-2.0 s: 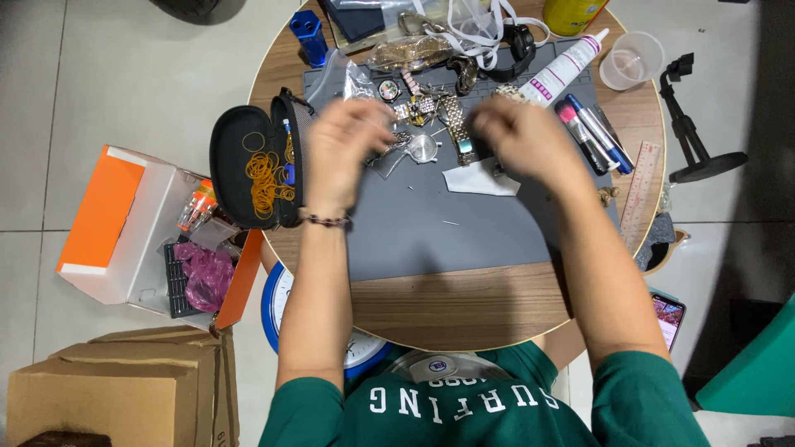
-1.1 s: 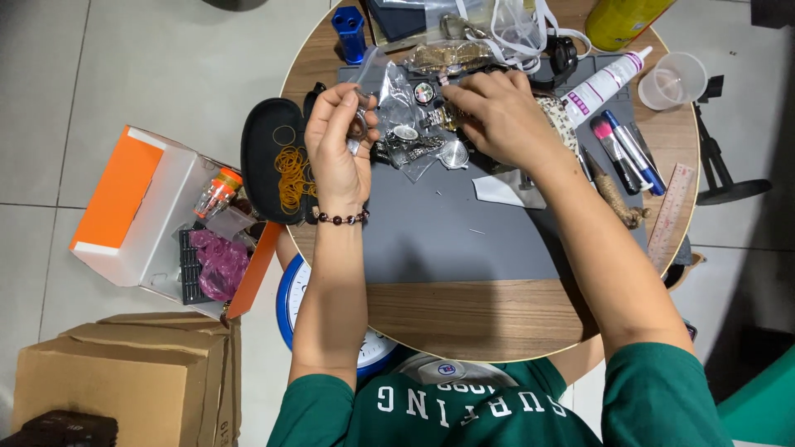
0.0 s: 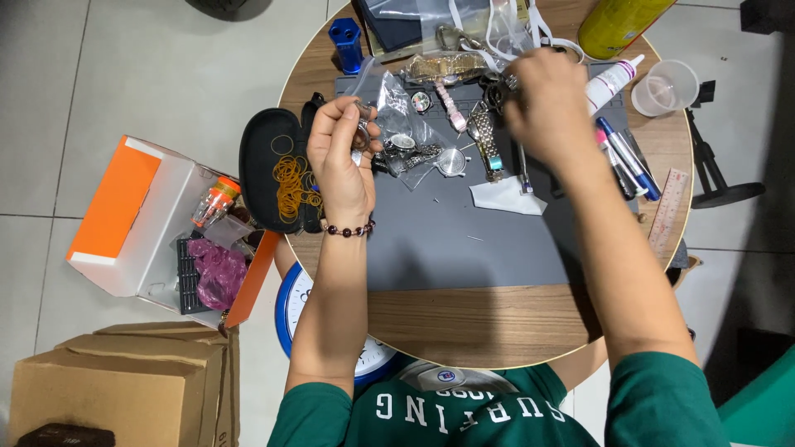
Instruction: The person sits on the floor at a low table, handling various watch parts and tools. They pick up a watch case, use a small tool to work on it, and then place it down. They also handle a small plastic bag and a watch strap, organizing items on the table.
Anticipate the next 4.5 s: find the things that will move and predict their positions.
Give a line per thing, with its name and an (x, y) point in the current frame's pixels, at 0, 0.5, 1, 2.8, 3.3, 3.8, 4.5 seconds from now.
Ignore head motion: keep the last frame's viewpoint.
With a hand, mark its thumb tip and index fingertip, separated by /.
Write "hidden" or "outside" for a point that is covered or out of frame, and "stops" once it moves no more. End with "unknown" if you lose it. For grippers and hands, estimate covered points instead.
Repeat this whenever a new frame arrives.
silver watch case with short band ends: (363, 134) (365, 138) hidden (479, 219) stops
pink plastic bag: (219, 273) (219, 273) (219, 273) (219, 273) (211, 263) (186, 279) (186, 279)
clear bag with gold watches: (445, 68) (458, 36) (500, 28) (492, 39) stops
left hand: (353, 110)/(355, 104) (358, 113)/(361, 109) (485, 193)/(488, 189) (237, 263)/(230, 268) (229, 261)/(182, 262) (259, 210)/(256, 202) (202, 206)/(206, 203)
right hand: (510, 104)/(513, 71) (486, 24)/(485, 32) (527, 3)/(523, 10) unknown

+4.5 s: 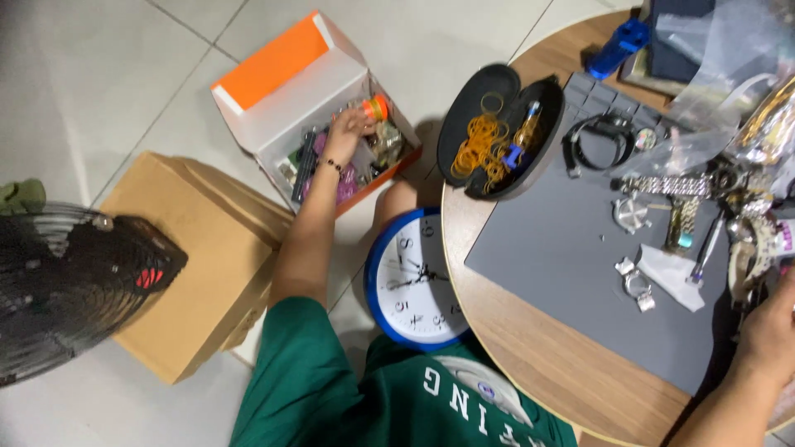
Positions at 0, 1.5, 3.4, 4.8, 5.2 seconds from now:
left hand: (364, 117)/(367, 116) (464, 125)/(468, 124) (327, 147)/(306, 137) (387, 146)/(383, 128) (376, 127)/(381, 128)
right hand: (792, 269)/(782, 283) (759, 216)/(757, 220) unknown

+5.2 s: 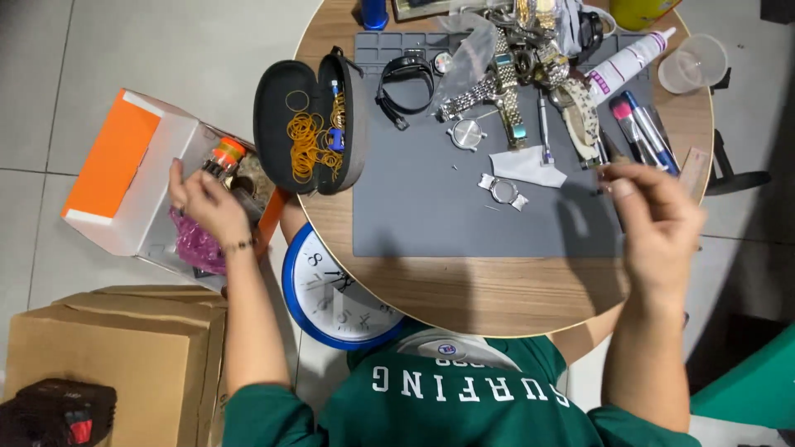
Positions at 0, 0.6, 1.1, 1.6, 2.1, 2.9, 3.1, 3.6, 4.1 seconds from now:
pink plastic bag: (196, 242) (196, 242) (203, 234) (133, 211) (246, 173) (227, 185) stops
short dark metal strap piece: (605, 181) (521, 252) (554, 224) (556, 222) (557, 222) (556, 223) (552, 224) (550, 226) (517, 225)
small gold watch piece: hidden hidden hidden hidden hidden (166, 233) (135, 225) hidden hidden
left hand: (205, 176)/(212, 173) (337, 223)/(336, 204) (206, 236)/(193, 246) (128, 212)/(130, 211) (271, 200)/(218, 208) (178, 228)/(174, 237) (148, 223)/(144, 228) (188, 244)/(190, 238) (204, 258)/(203, 255)
right hand: (618, 184)/(617, 170) (519, 260)/(515, 239) (545, 229)/(543, 221) (544, 227)/(544, 218) (548, 225)/(547, 215) (546, 228)/(544, 219) (542, 229)/(540, 219) (541, 230)/(540, 220) (526, 225)/(525, 211)

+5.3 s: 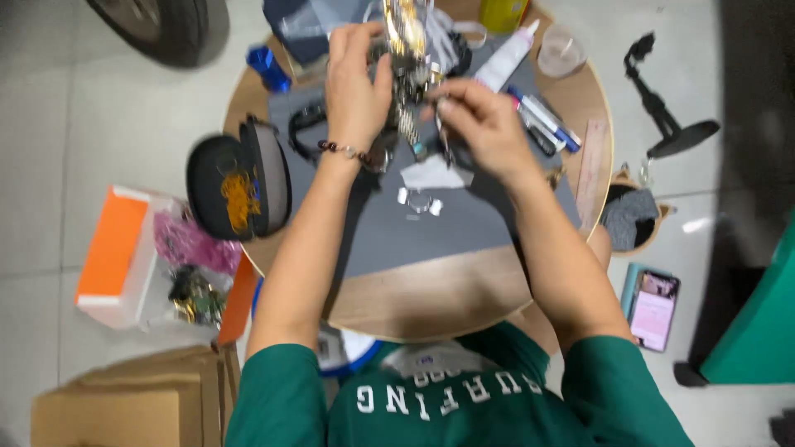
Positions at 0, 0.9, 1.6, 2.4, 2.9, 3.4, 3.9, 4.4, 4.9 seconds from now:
silver watch case with short band ends: (420, 202) (422, 161) (405, 134) (402, 132) (374, 107) (364, 115) (379, 123) (336, 129) (406, 156)
short dark metal strap piece: (435, 102) (443, 102) (425, 127) (430, 127) (439, 111) (432, 127) stops
left hand: (386, 62)/(391, 45) (432, 161)/(435, 145) (414, 135)/(417, 121) (419, 138)/(419, 124) (374, 107)/(376, 102) (359, 106)/(359, 106) (384, 121)/(385, 113) (333, 113)/(333, 111) (404, 154)/(410, 151)
right hand: (442, 107)/(433, 96) (450, 103)/(443, 93) (423, 123)/(418, 112) (428, 127)/(426, 113) (436, 115)/(434, 108) (411, 221)/(417, 217) (431, 181)/(426, 169) (435, 108)/(438, 108) (468, 96)/(469, 100)

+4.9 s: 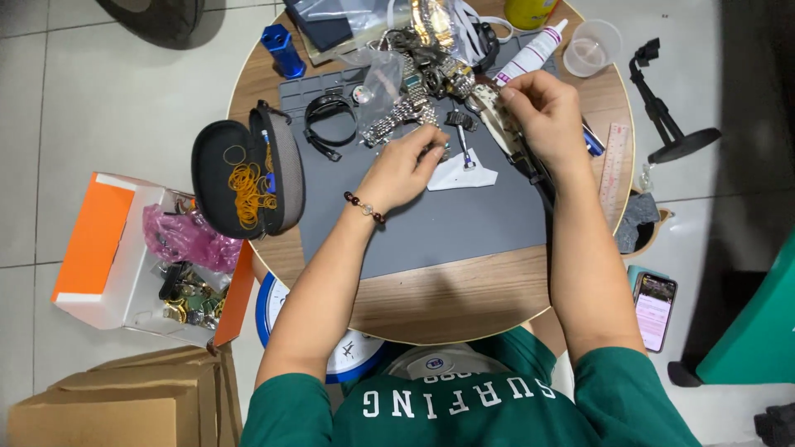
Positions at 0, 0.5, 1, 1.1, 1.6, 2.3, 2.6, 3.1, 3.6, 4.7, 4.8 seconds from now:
pointed tool with wooden handle: (574, 172) (574, 172) (574, 172) (574, 172) (574, 172) (574, 172) (574, 172) (574, 172) hidden (561, 137) (562, 130)
left hand: (436, 148)/(441, 146) (446, 155)/(445, 154) (430, 148)/(432, 146) (440, 150)/(445, 148) (449, 161)/(447, 154) stops
right hand: (505, 91)/(505, 95) (508, 95)/(510, 99) (453, 143)/(452, 143) (468, 134)/(470, 134) (469, 135)/(464, 133) (455, 143)/(449, 138) (452, 145)/(448, 140) (453, 145)/(449, 147) (519, 103)/(515, 86) (579, 128)/(569, 120) (580, 114)/(563, 109)

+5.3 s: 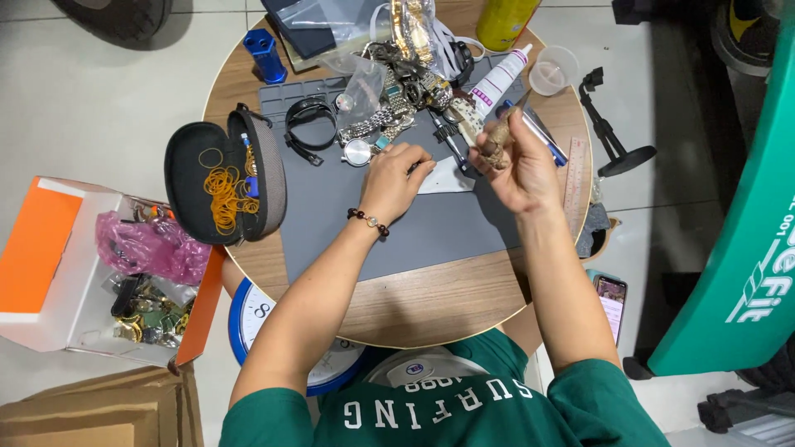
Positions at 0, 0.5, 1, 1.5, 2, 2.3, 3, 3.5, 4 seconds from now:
pointed tool with wooden handle: (499, 139) (459, 133) (447, 128) (455, 124) (461, 124) (460, 120) (474, 107) (448, 124) (478, 113)
right hand: (513, 114)/(499, 121) (474, 110)/(473, 102) (440, 135)/(445, 114) (443, 129)/(451, 111) (448, 125)/(456, 106) (446, 126)/(454, 105) (455, 116)/(465, 94) (437, 131)/(447, 110) (458, 121)/(466, 96)

